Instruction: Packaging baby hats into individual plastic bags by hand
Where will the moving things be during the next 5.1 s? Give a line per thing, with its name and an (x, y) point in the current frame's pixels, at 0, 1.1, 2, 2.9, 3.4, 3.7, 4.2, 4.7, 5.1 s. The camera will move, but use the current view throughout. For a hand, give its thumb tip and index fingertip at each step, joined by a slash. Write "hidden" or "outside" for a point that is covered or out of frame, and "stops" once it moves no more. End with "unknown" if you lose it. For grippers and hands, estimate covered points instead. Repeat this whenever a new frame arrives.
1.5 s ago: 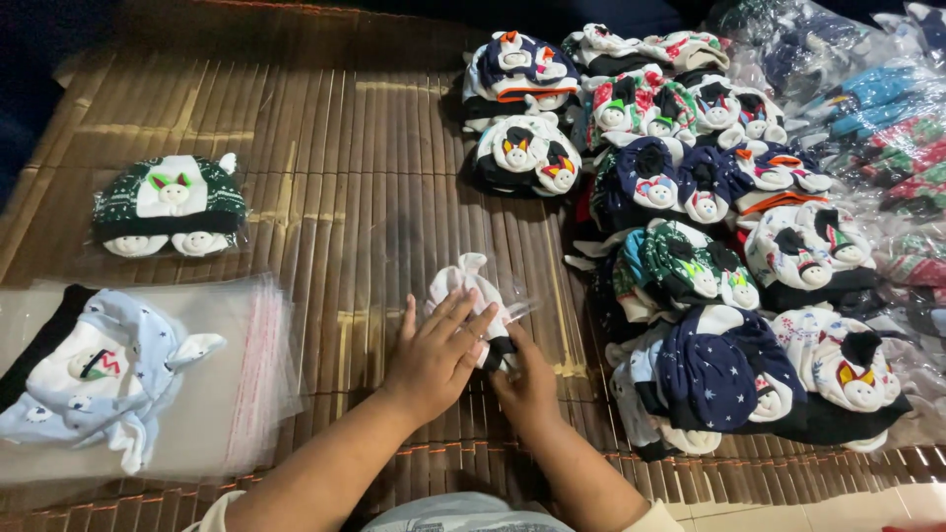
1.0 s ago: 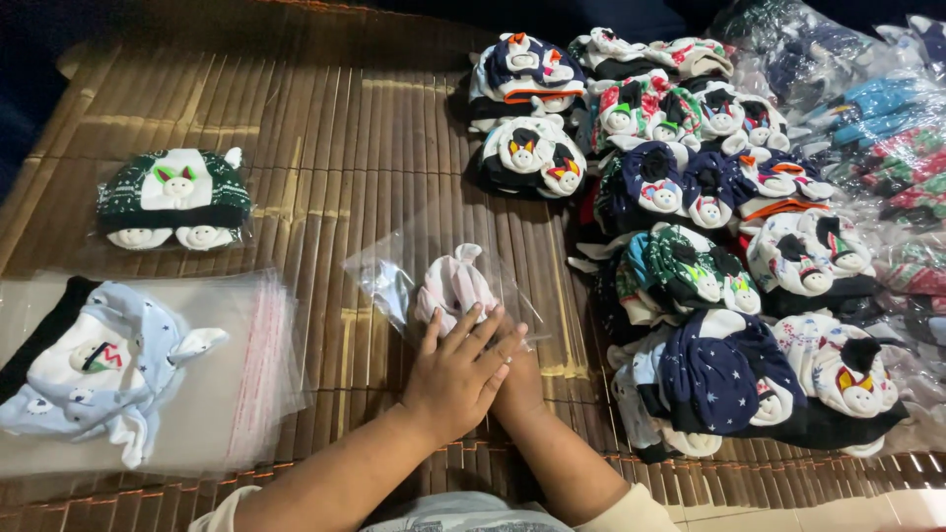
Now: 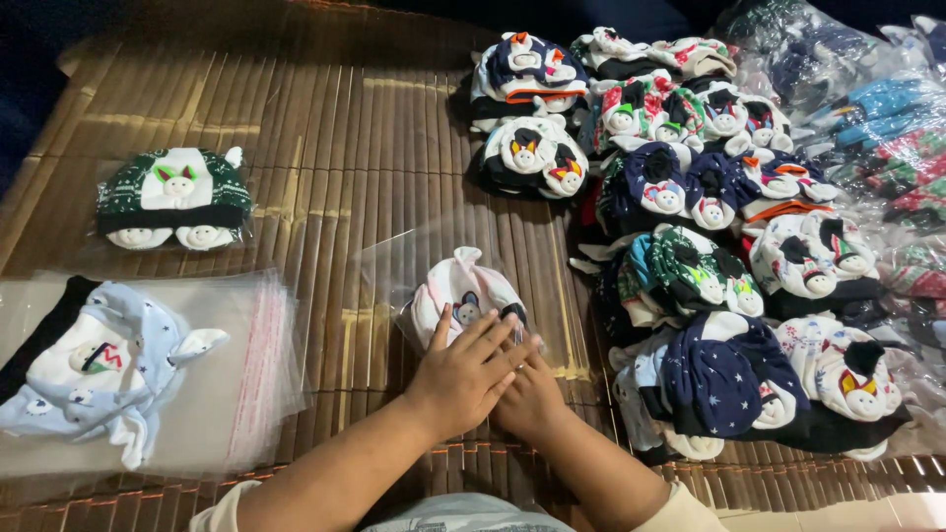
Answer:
pink and white baby hat with booties tucked in: (467, 299) (447, 268) (444, 267) (466, 293) (460, 288) (457, 290) (458, 288) (467, 295) (463, 296)
clear plastic bag: (451, 288) (448, 286) (451, 294) (466, 336) (456, 336) (453, 335) (455, 331) stops
left hand: (510, 374)/(533, 336) (502, 380)/(525, 351) (397, 314)/(378, 300) (442, 294)/(442, 258) (450, 300)/(454, 253) (449, 301)/(453, 255) (449, 300)/(454, 254) (443, 284)/(444, 249) (398, 309)/(389, 298)
right hand: (486, 384)/(479, 355) (436, 330)/(424, 303) (532, 293)/(529, 298) (496, 293)/(502, 269) (459, 293)/(465, 255) (458, 295)/(463, 257) (457, 293)/(462, 257) (496, 275)/(495, 245) (532, 322)/(534, 319)

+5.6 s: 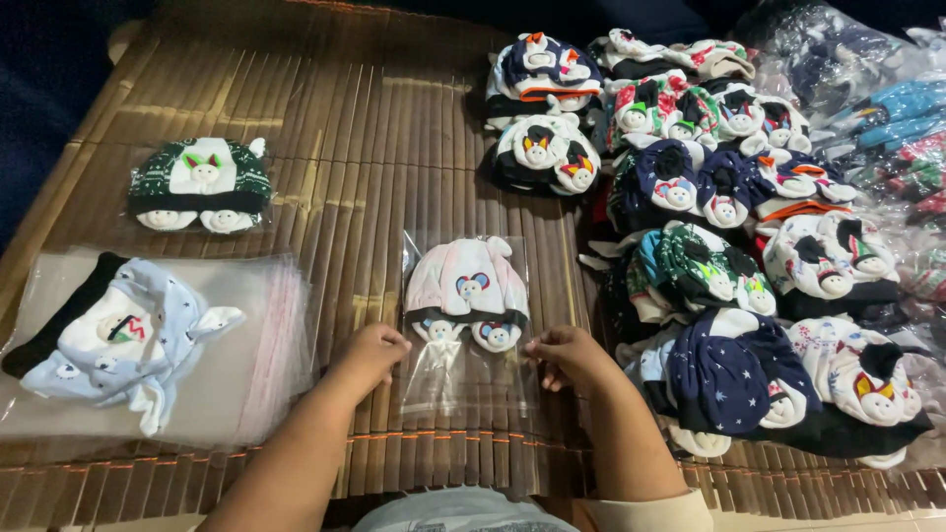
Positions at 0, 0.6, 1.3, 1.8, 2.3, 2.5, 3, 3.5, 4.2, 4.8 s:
clear plastic bag: (467, 325) (468, 326) (465, 323) (474, 308) (474, 299) (473, 301) stops
left hand: (403, 352)/(402, 348) (405, 352)/(402, 351) (398, 344)/(401, 342) (399, 333)/(401, 331) (406, 341)/(407, 340) (403, 350)/(409, 350) (410, 351)/(405, 351) (414, 316)/(405, 318) (467, 294)/(470, 253) (470, 297)/(471, 258)
right hand: (531, 349)/(534, 349) (532, 353)/(532, 352) (540, 347)/(540, 344) (547, 346)/(549, 342) (538, 348)/(539, 343) (542, 345)/(542, 345) (538, 351)/(549, 354) (535, 319)/(542, 324) (476, 288)/(482, 255) (476, 295)/(478, 259)

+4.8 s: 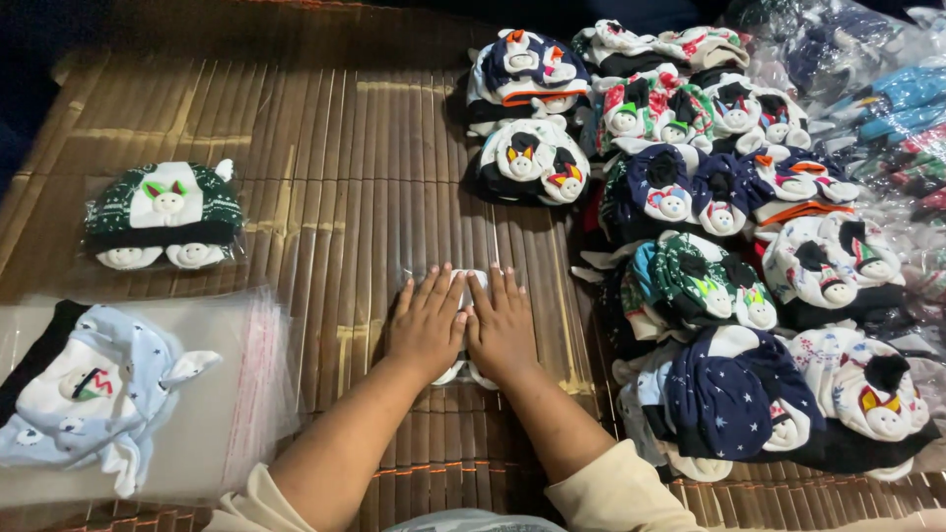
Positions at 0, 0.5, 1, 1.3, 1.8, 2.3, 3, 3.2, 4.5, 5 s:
pink and white baby hat with booties tucked in: (466, 322) (464, 324) (462, 322) (462, 320) (461, 326) (462, 334) (450, 335) (417, 307) (170, 224) (169, 218)
clear plastic bag: (466, 325) (464, 327) (462, 325) (462, 323) (460, 329) (462, 337) (450, 335) (417, 307) (171, 227) (167, 222)
left hand: (463, 316)/(461, 275) (460, 316)/(459, 278) (455, 315)/(457, 276) (458, 313)/(452, 269) (439, 296)/(430, 261) (366, 288)/(385, 281) (419, 334)/(410, 317) (381, 306)/(375, 284) (97, 232)/(92, 217) (306, 235)/(276, 197)
right hand: (469, 314)/(469, 276) (466, 313)/(466, 276) (464, 310)/(468, 276) (465, 309)/(473, 271) (470, 301)/(491, 265) (465, 404)/(452, 337) (463, 411)/(450, 354) (466, 402)/(462, 344) (460, 410)/(461, 354) (466, 387)/(469, 345)

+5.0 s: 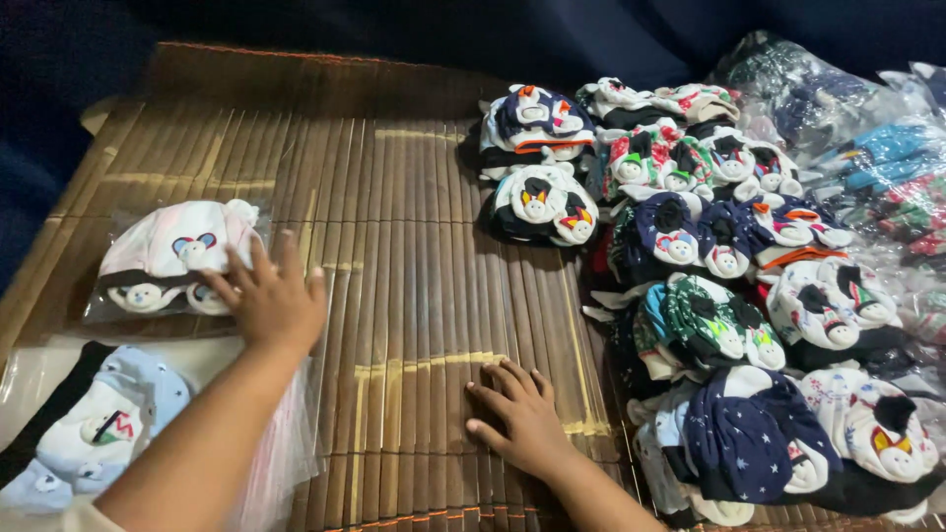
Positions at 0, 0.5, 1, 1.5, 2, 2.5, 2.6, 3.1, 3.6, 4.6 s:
white baby hat with ears and black brim: (540, 205) (535, 203) (530, 200) (531, 164) (470, 192) (471, 308) (470, 330) (471, 348) stops
white bootie with orange-eared animal face: (534, 198) (534, 198) (533, 189) (510, 229) (484, 275) (455, 326) (456, 353) (456, 391) (405, 341) (382, 341)
white bootie with orange-eared animal face: (575, 217) (571, 215) (569, 202) (551, 238) (531, 279) (508, 326) (512, 354) (499, 390) (538, 359) (549, 346)
left hand: (313, 267)/(284, 230) (425, 315)/(404, 283) (426, 318)/(404, 287) (429, 317)/(406, 287) (459, 334)/(459, 301) (430, 316)/(432, 285) (410, 305)/(424, 285) (470, 417)/(463, 353) (395, 355)/(390, 321) (450, 401)/(456, 356)
right hand: (469, 422)/(472, 380) (549, 255)/(566, 220) (559, 215)/(559, 201) (558, 183)/(569, 168) (491, 182)/(497, 167) (480, 350)/(478, 333) (483, 380)/(479, 357) (489, 421)/(484, 374) (556, 373)/(544, 345) (499, 402)/(491, 364)

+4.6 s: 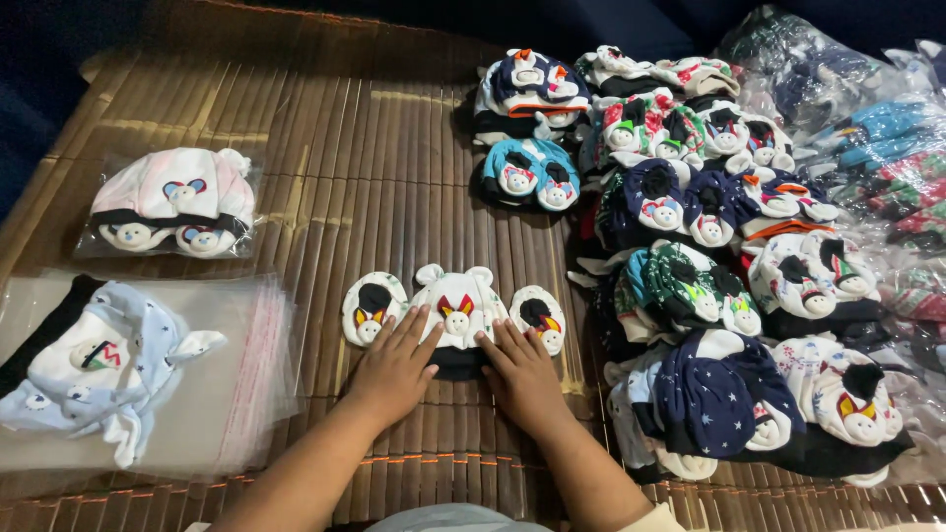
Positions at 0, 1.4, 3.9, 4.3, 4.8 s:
white baby hat with ears and black brim: (455, 321) (451, 317) (455, 322) (455, 310) (457, 300)
left hand: (435, 368)/(442, 323) (431, 356)/(453, 329) (479, 337)/(475, 296) (476, 328)/(465, 280) (447, 348)/(462, 317)
right hand: (484, 371)/(476, 333) (485, 380)/(472, 338) (622, 402)/(633, 373) (496, 329)/(502, 304) (530, 356)/(531, 314)

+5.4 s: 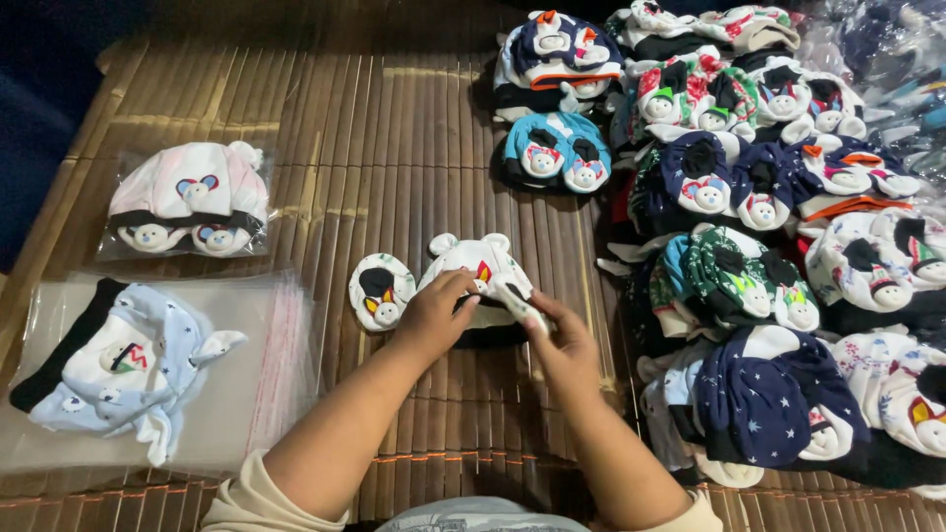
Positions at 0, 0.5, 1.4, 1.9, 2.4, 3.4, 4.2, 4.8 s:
white bootie with orange-eared animal face: (381, 291) (381, 291) (381, 291) (381, 291) (381, 281) (505, 295) (467, 322) (457, 326)
white bootie with orange-eared animal face: (519, 306) (507, 323) (509, 333) stops
left hand: (475, 303)/(476, 294) (484, 294)/(483, 286) (455, 324)/(468, 297) (459, 327)/(470, 296) (452, 324)/(450, 301) (462, 310)/(461, 295) (452, 289)/(455, 282) (444, 302)/(449, 297)
right hand: (530, 322)/(536, 296) (489, 337)/(484, 315) (507, 326)/(503, 301) (458, 312)/(461, 292) (383, 310)/(371, 283) (512, 316)/(510, 280) (459, 349)/(449, 312) (447, 346)/(449, 317)

